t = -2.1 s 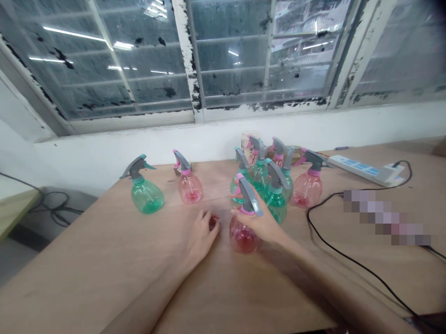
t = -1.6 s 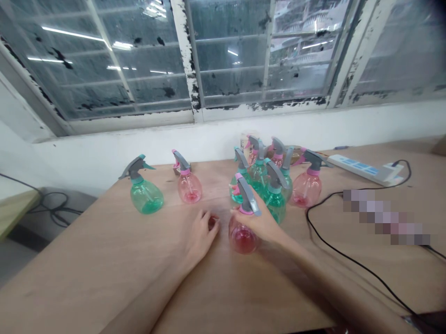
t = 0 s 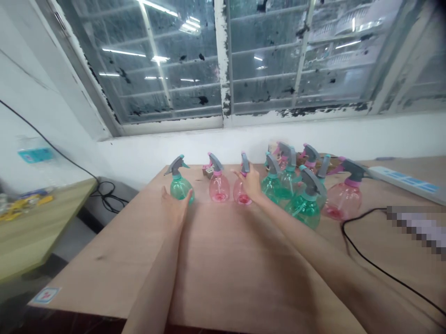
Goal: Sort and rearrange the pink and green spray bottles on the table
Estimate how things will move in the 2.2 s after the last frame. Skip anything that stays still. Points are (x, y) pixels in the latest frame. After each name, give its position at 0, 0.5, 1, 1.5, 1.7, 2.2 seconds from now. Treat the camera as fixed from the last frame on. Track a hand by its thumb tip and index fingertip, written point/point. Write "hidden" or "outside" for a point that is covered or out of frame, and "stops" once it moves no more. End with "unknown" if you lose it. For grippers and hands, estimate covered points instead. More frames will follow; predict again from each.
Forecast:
green spray bottle: (180, 185) (171, 189) (250, 246) (348, 252) (346, 241) (330, 231)
left hand: (192, 191)/(165, 186) (188, 197)/(162, 195) (261, 262)/(232, 238) (311, 275)/(288, 245) (288, 247)/(287, 243) (267, 208)/(267, 217)
right hand: (234, 167)/(242, 159) (235, 189)/(257, 167) (242, 253)/(261, 198) (304, 231)/(310, 201) (301, 228)/(302, 196) (286, 216)/(288, 190)

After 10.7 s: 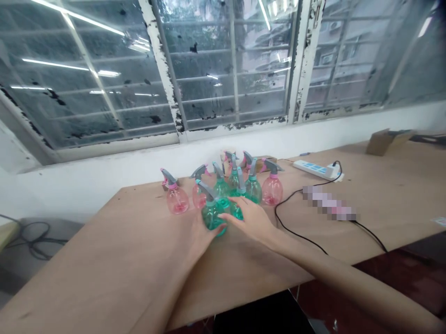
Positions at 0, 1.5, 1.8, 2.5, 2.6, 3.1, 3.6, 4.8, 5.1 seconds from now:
green spray bottle: (238, 197) (238, 197) (238, 197) (231, 205) (223, 207) (214, 209) (213, 207) (210, 202) (209, 202)
green spray bottle: (252, 186) (252, 186) (252, 186) (244, 190) (244, 190) (248, 209) (248, 209) (260, 202) (259, 202)
right hand: (222, 215)/(228, 200) (257, 191)/(271, 176) (257, 191)/(260, 183) (235, 196)/(247, 184) (233, 194)/(247, 180) (240, 202)/(245, 187) (241, 201)/(232, 185) (253, 193)/(252, 190) (251, 194)/(249, 184)

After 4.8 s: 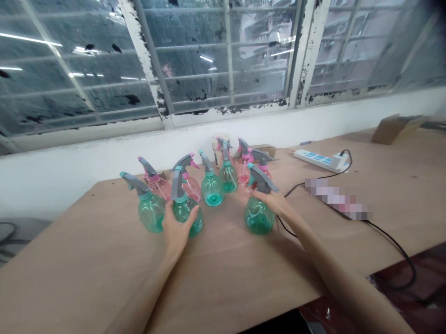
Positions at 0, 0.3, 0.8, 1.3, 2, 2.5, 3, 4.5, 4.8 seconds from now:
right hand: (248, 191)/(247, 187) (245, 192)/(244, 179) (245, 193)/(245, 188) (249, 195)/(252, 196) (249, 198)/(241, 177) (249, 198)/(242, 189) (243, 198)/(240, 185) (241, 194)/(246, 195) (239, 196)/(238, 180)

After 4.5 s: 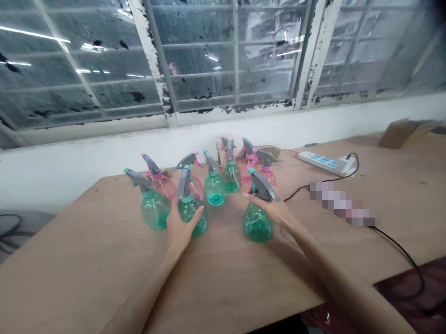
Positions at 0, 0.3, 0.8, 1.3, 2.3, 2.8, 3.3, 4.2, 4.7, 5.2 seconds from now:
green spray bottle: (190, 209) (191, 209) (190, 209) (190, 209) (193, 211) (196, 220) (194, 231) (188, 237) stops
green spray bottle: (258, 216) (257, 215) (256, 215) (256, 215) (254, 212) (243, 198) stops
left hand: (201, 207)/(186, 197) (201, 207)/(186, 197) (201, 207)/(186, 197) (201, 207)/(186, 197) (200, 208)/(188, 200) (201, 208)/(190, 199) (203, 207)/(192, 193) (195, 211)/(193, 198) (193, 210)/(192, 213) (199, 209)/(199, 203)
right hand: (245, 194)/(250, 196) (243, 196)/(243, 180) (243, 197)/(242, 180) (243, 197)/(244, 188) (242, 191)/(244, 177) (237, 174)/(249, 162) (255, 203)/(266, 186) (198, 274)/(201, 225) (211, 254)/(213, 220) (215, 233)/(212, 221)

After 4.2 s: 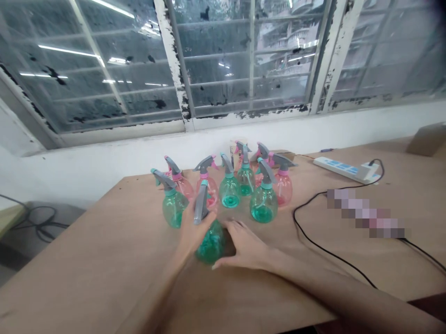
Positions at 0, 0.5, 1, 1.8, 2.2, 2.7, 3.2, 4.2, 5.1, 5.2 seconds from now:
left hand: (214, 209)/(211, 197) (213, 207)/(212, 211) (219, 207)/(218, 202) (215, 205)/(215, 210) (219, 205)/(219, 205) (222, 207)/(222, 217) (219, 206)/(220, 209) stops
right hand: (216, 270)/(217, 223) (227, 252)/(228, 220) (231, 232)/(227, 221) stops

